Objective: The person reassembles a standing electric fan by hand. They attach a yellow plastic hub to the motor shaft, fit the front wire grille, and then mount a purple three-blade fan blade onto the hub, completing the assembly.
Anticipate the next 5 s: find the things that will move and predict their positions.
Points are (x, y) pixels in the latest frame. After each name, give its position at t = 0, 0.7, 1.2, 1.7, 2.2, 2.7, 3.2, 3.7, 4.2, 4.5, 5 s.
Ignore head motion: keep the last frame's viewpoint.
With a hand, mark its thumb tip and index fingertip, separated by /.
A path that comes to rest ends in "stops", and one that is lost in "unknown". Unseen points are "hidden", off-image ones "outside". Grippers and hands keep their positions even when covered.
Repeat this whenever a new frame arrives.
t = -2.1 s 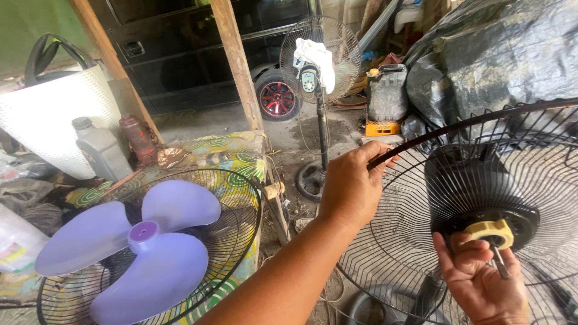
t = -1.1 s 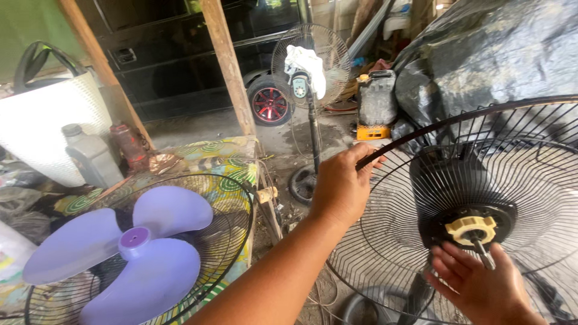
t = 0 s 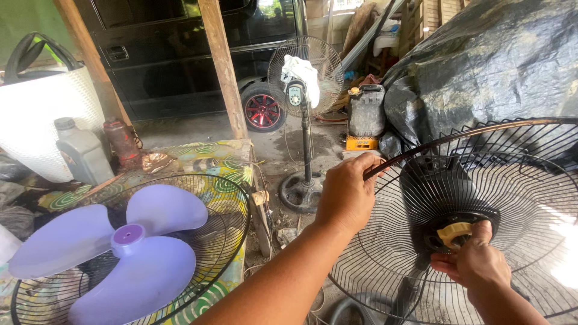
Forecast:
yellow plastic hub nut: (456, 235) (520, 252) stops
purple three-blade fan blade: (128, 238) (128, 238) (128, 238) (128, 238) (134, 236) (144, 236) (161, 193) (230, 170) (282, 144) (311, 163) (371, 185)
left hand: (374, 175)/(379, 162) (357, 196)/(350, 180) (256, 215)/(261, 211) (143, 264)/(132, 252) (124, 296)/(105, 276) (128, 285)/(130, 285) (145, 260)/(146, 255) (207, 252)/(219, 246) (259, 236)/(267, 229) (292, 228)/(291, 212) (388, 224)/(367, 179)
right hand: (486, 222)/(455, 249) (380, 261)/(363, 266) (256, 226)/(246, 235) (169, 231)/(153, 237) (163, 236)/(155, 246) (176, 252)/(170, 259) (225, 230)/(238, 214) (274, 188)/(285, 171) (326, 165)/(332, 163) (373, 187)/(375, 179) (449, 216)/(437, 203)

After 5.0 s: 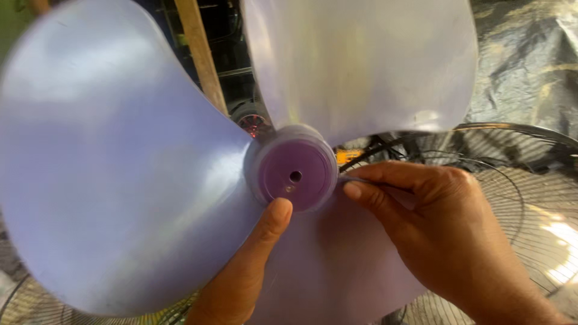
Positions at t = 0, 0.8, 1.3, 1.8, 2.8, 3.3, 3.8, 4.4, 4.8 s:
purple three-blade fan blade: (294, 173) (465, 273) (435, 279) (437, 289) (420, 283) (424, 277) (483, 305) outside outside
left hand: (290, 199)/(287, 167) (454, 291)/(435, 246) (431, 291)/(408, 248) (398, 285)/(388, 276) (362, 268)/(410, 288) (377, 266)/(395, 269) (453, 318)/(458, 301) (460, 310)/outside outside
right hand: (355, 195)/(351, 186) (543, 241)/(510, 266) (492, 260)/(472, 282) (509, 275)/(458, 299) (471, 282)/(468, 293) (426, 288)/(432, 285) (480, 305)/(480, 297) outside/(520, 320) (489, 322)/(498, 313)

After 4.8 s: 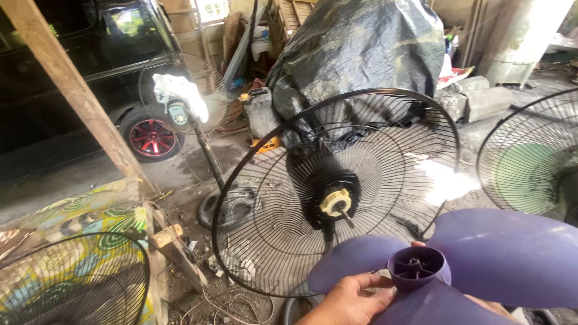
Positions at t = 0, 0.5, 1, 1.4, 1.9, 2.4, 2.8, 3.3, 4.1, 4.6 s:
purple three-blade fan blade: (418, 271) (395, 277) (386, 259) (357, 244) (353, 236) (342, 225) (333, 222) (337, 241) (357, 239) (351, 247)
left hand: (393, 292)/(393, 287) (369, 288)/(366, 280) (327, 262)/(334, 260) (254, 237)/(283, 254) (226, 265)/(255, 277) (298, 285)/(312, 283) (327, 245)/(330, 246) (329, 244)/(337, 262) (350, 254)/(341, 259) (350, 264)/(342, 264)
right hand: (408, 266)/(412, 255) (391, 278)/(395, 265) (367, 275)/(372, 265) (338, 260)/(346, 252) (337, 248)/(350, 250) (329, 225)/(342, 230) (331, 226)/(331, 225) (347, 250)/(348, 231) (371, 253)/(369, 227) (369, 258)/(365, 235)

